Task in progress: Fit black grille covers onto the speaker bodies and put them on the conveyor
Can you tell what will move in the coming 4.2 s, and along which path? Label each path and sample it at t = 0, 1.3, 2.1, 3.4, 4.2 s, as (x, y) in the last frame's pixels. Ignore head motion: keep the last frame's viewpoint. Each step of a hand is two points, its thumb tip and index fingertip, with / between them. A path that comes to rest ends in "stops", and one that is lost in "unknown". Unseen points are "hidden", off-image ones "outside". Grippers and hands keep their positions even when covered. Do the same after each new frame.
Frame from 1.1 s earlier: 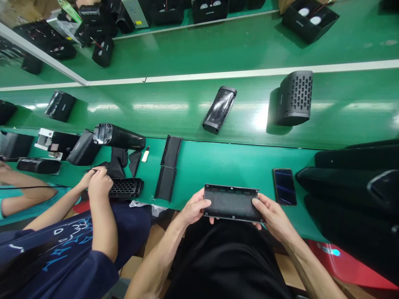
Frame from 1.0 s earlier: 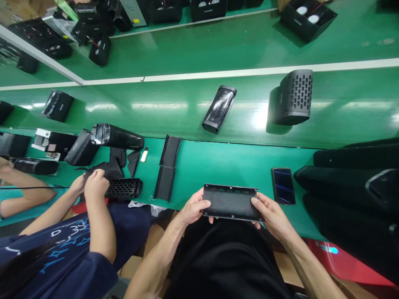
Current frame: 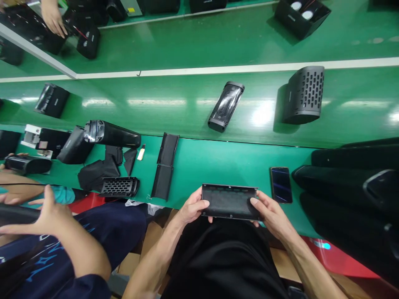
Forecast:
black curved grille cover: (230, 203) hidden (201, 203) (219, 192) (230, 196)
black speaker body: (226, 106) (230, 100) (221, 202) (214, 185) (236, 186)
right hand: (250, 199)/(248, 200) (233, 102)/(235, 104) (225, 203)/(236, 163) (228, 206)/(252, 174) (249, 209)/(267, 171)

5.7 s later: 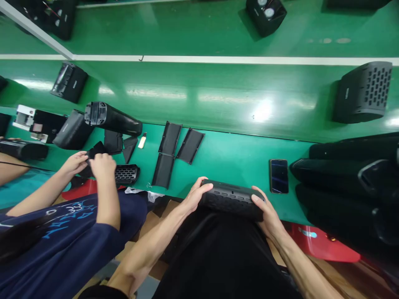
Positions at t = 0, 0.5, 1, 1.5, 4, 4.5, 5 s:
black curved grille cover: (230, 205) (232, 196) (235, 165) (257, 85) (305, 84) stops
black speaker body: (231, 199) (232, 194) (235, 165) (255, 88) (296, 89) stops
black curved grille cover: (190, 145) (190, 145) (190, 145) (190, 143) (207, 175) (197, 179) (198, 179)
left hand: (212, 183)/(210, 181) (210, 180)/(209, 181) (198, 160)/(199, 160) (188, 151)/(187, 149) (188, 160)/(215, 165) (177, 166)/(209, 167) (178, 167)/(211, 168)
right hand: (253, 193)/(252, 186) (249, 189)/(249, 188) (253, 168)/(250, 167) (260, 102)/(253, 111) unknown

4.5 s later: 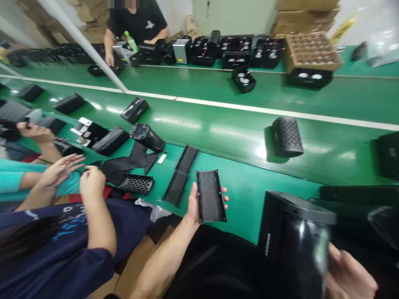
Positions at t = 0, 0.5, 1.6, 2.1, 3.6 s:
black curved grille cover: (211, 196) (212, 196) (220, 196) (222, 196) (228, 198)
black speaker body: hidden (290, 237) (270, 222) (262, 219) (237, 189)
left hand: (193, 182)/(221, 187) (194, 183)/(224, 189) (202, 180)/(231, 186) (206, 182)/(233, 193) (223, 180)/(230, 181)

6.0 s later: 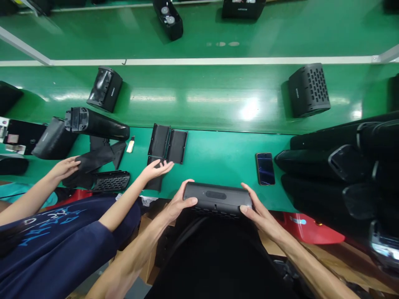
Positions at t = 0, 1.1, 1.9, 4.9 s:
black curved grille cover: (217, 211) (216, 200) (222, 197) (220, 193)
black speaker body: (218, 199) (216, 197) (225, 185) (220, 194)
right hand: (241, 204)/(241, 184) (230, 182)/(231, 185) (235, 208)/(231, 169) (234, 183)/(235, 191)

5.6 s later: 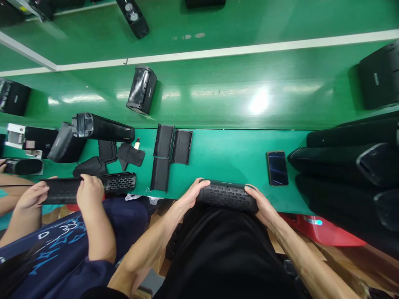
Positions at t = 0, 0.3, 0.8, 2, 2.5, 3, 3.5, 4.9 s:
black curved grille cover: (228, 197) (228, 200) (229, 203) (266, 66) (333, 65) stops
black speaker body: (228, 197) (230, 191) (229, 196) (262, 67) (333, 65) stops
black curved grille cover: (182, 147) (182, 147) (182, 147) (182, 147) (180, 149) (206, 165) (223, 185) (227, 201)
left hand: (209, 181)/(207, 181) (213, 193)/(206, 175) (211, 183)/(208, 179) (184, 162)/(185, 161) (185, 170)/(185, 171) (182, 168)/(184, 170) (212, 163)/(209, 162) (223, 188)/(220, 189)
right hand: (244, 186)/(244, 186) (243, 198)/(249, 180) (242, 191)/(245, 184) (279, 96)/(265, 97) (191, 161)/(198, 161) (212, 174)/(218, 176) (237, 193)/(238, 195) (238, 187)/(235, 189)

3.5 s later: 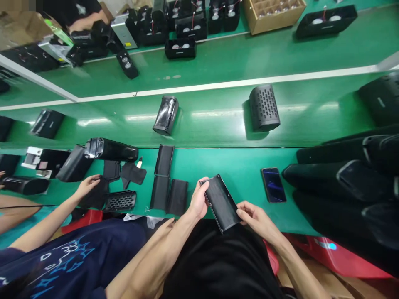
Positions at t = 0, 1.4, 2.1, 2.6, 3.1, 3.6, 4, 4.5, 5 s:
black curved grille cover: (221, 203) (226, 220) (228, 220) (230, 211) (232, 210) (222, 196) (224, 195) (224, 196) (226, 203)
left hand: (210, 181)/(207, 180) (222, 205)/(218, 207) (222, 206)/(221, 206) (221, 201)/(218, 202) (222, 202)/(219, 202) (211, 189)/(212, 194) (211, 192)/(213, 196) (213, 192)/(211, 198) (205, 179)/(218, 186)
right hand: (235, 210)/(236, 213) (236, 205)/(234, 207) (239, 205)/(236, 206) (241, 206)/(240, 195) (239, 206)/(242, 208) (242, 189)/(238, 190) (232, 192)/(230, 195) stops

